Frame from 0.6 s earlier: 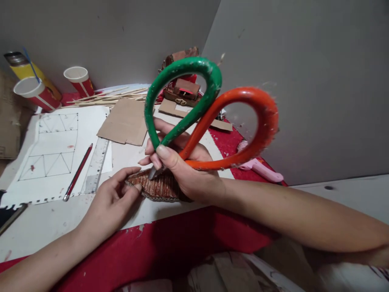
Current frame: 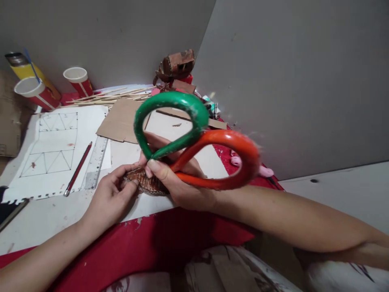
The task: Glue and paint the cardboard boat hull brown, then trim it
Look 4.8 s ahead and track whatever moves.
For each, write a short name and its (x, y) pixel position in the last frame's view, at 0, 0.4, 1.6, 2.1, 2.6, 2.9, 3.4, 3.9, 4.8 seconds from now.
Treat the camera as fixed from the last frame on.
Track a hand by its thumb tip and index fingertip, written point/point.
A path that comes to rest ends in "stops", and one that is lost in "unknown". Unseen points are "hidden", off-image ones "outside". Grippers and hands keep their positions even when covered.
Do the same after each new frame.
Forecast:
scissors with green and orange handles: (179, 150) (195, 139) (202, 140) (213, 144) (223, 141) (214, 147) (227, 140) (213, 146) hidden
left hand: (139, 179)/(142, 169) (140, 181)/(143, 169) (145, 182)/(147, 173) (147, 183)/(146, 174) (147, 185)/(144, 173) (146, 184)/(144, 174) (145, 184)/(144, 173) (146, 184)/(147, 174) (146, 183)/(147, 175)
right hand: (148, 162)/(143, 164) (157, 152)/(151, 126) (167, 149)/(161, 126) (175, 154)/(165, 142) (185, 155)/(172, 131) (172, 162)/(164, 165) (178, 160)/(172, 158) (173, 161)/(166, 161) unknown

